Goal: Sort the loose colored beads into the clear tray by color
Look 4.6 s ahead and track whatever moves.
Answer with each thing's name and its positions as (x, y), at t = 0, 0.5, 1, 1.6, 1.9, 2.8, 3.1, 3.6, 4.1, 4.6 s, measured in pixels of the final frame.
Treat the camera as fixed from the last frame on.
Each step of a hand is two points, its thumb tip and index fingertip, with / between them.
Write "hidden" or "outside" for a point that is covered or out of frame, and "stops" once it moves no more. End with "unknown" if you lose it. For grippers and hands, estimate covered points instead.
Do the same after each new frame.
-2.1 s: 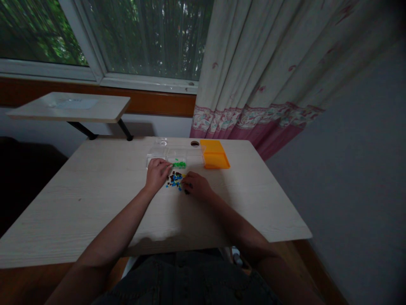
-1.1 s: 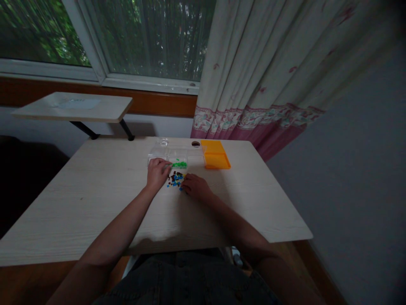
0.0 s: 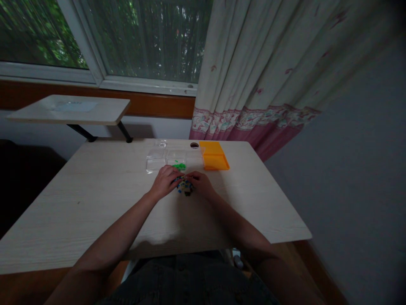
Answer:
small green bead: (183, 175) (183, 175) (173, 167) hidden hidden hidden hidden hidden hidden hidden
small green bead: hidden hidden hidden hidden (182, 185) (184, 175) (183, 175) (178, 170) hidden hidden
left hand: (182, 180)/(184, 175) (181, 179)/(182, 175) (172, 168)/(171, 167) (170, 167)/(170, 166) (170, 167)/(170, 165) (182, 180)/(183, 175) (182, 179)/(183, 175) (176, 172)/(176, 170) (171, 167)/(171, 166) (171, 166)/(171, 165)
right hand: (186, 177)/(184, 178) (186, 177)/(183, 178) (183, 186)/(181, 183) (183, 186)/(182, 186) (183, 185)/(181, 184) (185, 177)/(183, 178) (185, 177)/(183, 179) (184, 182)/(181, 181) (180, 187)/(177, 184) (178, 187)/(177, 186)

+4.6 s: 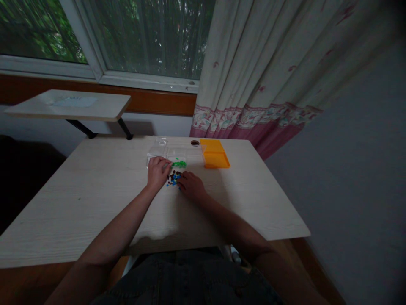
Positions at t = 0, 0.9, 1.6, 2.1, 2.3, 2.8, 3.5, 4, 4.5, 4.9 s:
small green bead: (177, 181) (184, 172) (174, 163) hidden hidden hidden hidden hidden hidden hidden
small green bead: hidden hidden hidden hidden hidden (181, 173) (182, 170) (176, 164) hidden hidden
left hand: (171, 164)/(171, 163) (181, 176)/(184, 171) (173, 165)/(173, 163) (171, 164)/(171, 162) (171, 164)/(171, 162) (171, 165)/(172, 161) (180, 173)/(182, 168) (175, 166)/(174, 163) stops
right hand: (179, 184)/(178, 183) (185, 174)/(185, 175) (183, 178)/(178, 174) (183, 176)/(180, 174) (184, 175)/(182, 173) (184, 175)/(182, 174) (184, 170)/(184, 170) (187, 176)/(187, 176) (190, 184)/(189, 184) (189, 182)/(188, 183)

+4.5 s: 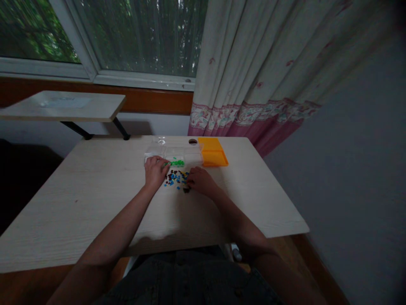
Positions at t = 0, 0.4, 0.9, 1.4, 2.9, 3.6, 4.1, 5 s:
small green bead: hidden (186, 179) (182, 170) (180, 168) hidden hidden hidden hidden
small green bead: hidden hidden hidden hidden (177, 172) (180, 167) (179, 167) (174, 162)
left hand: (169, 164)/(169, 162) (170, 165)/(171, 160) (181, 177)/(183, 171) (177, 171)/(179, 168) (170, 164)/(172, 161) (178, 172)/(181, 168) (177, 171)/(179, 167) (172, 166)/(174, 162)
right hand: (188, 183)/(188, 183) (187, 182)/(187, 182) (185, 173)/(184, 173) (183, 172)/(181, 172) (180, 174)/(179, 175) (182, 168)/(181, 169) (181, 168)/(179, 171) (176, 178)/(175, 178)

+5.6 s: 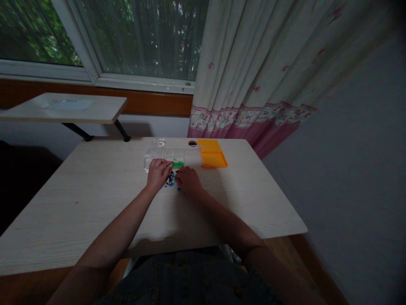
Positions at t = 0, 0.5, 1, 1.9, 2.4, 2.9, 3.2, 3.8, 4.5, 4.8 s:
small green bead: hidden (180, 171) (180, 169) (170, 163) hidden hidden hidden hidden hidden hidden
left hand: (171, 166)/(173, 162) (169, 165)/(171, 160) (178, 173)/(179, 169) (169, 165)/(169, 163) (168, 165)/(170, 161) (170, 166)/(172, 162) (170, 166)/(173, 164) (171, 167)/(173, 165) (181, 177)/(183, 171) (180, 177)/(181, 171)
right hand: (176, 179)/(177, 179) (181, 172)/(181, 172) (181, 170)/(180, 171) (196, 190)/(193, 190) (189, 191)/(186, 189) (184, 180)/(180, 179) (186, 178)/(182, 177) (187, 178)/(186, 177) (183, 173)/(182, 175) (182, 174)/(180, 177)

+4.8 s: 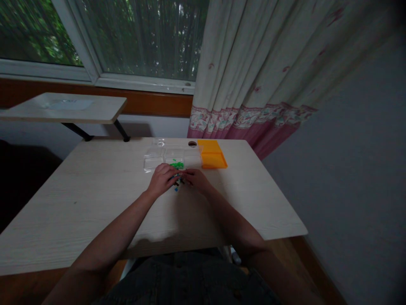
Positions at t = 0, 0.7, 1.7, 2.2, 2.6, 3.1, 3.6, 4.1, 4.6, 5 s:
small green bead: (179, 171) (172, 165) hidden hidden hidden hidden hidden hidden hidden hidden
small green bead: hidden hidden hidden (181, 179) (179, 172) (177, 169) hidden hidden hidden hidden
left hand: (179, 177)/(180, 172) (171, 167)/(171, 164) (169, 166)/(170, 164) (169, 166)/(170, 164) (178, 177)/(181, 173) (176, 173)/(177, 171) (170, 167)/(171, 166) (169, 167)/(172, 163) (179, 178)/(181, 172) (177, 175)/(180, 172)
right hand: (181, 175)/(180, 178) (185, 182)/(183, 181) (183, 182)/(182, 182) (182, 182)/(181, 182) (183, 176)/(182, 176) (182, 178)/(180, 178) (180, 187)/(178, 187) (182, 178)/(181, 178) (181, 175)/(181, 176) (182, 173)/(181, 174)

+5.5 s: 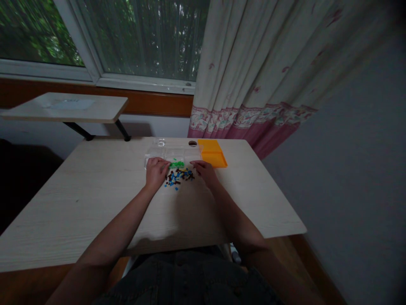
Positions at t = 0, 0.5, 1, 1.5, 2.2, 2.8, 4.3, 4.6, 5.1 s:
small blue bead: hidden hidden hidden hidden (190, 172) (207, 161) stops
small blue bead: hidden hidden hidden hidden hidden hidden hidden (184, 174) (211, 159)
small black bead: hidden hidden hidden hidden hidden hidden hidden (176, 171) (154, 160)
left hand: (169, 164)/(170, 163) (168, 166)/(171, 162) (166, 177)/(170, 175) (175, 180)/(178, 176) (178, 179)/(177, 178) (176, 178)/(179, 177) (179, 178)/(178, 179) (176, 174)/(176, 175) (151, 160)/(150, 160)
right hand: (193, 163)/(190, 164) (195, 163)/(192, 163) (190, 177)/(186, 172) (188, 176)/(187, 174) (190, 173)/(189, 173) (210, 160)/(208, 161) (185, 179)/(181, 177) (185, 178)/(184, 177) (213, 157)/(213, 159)

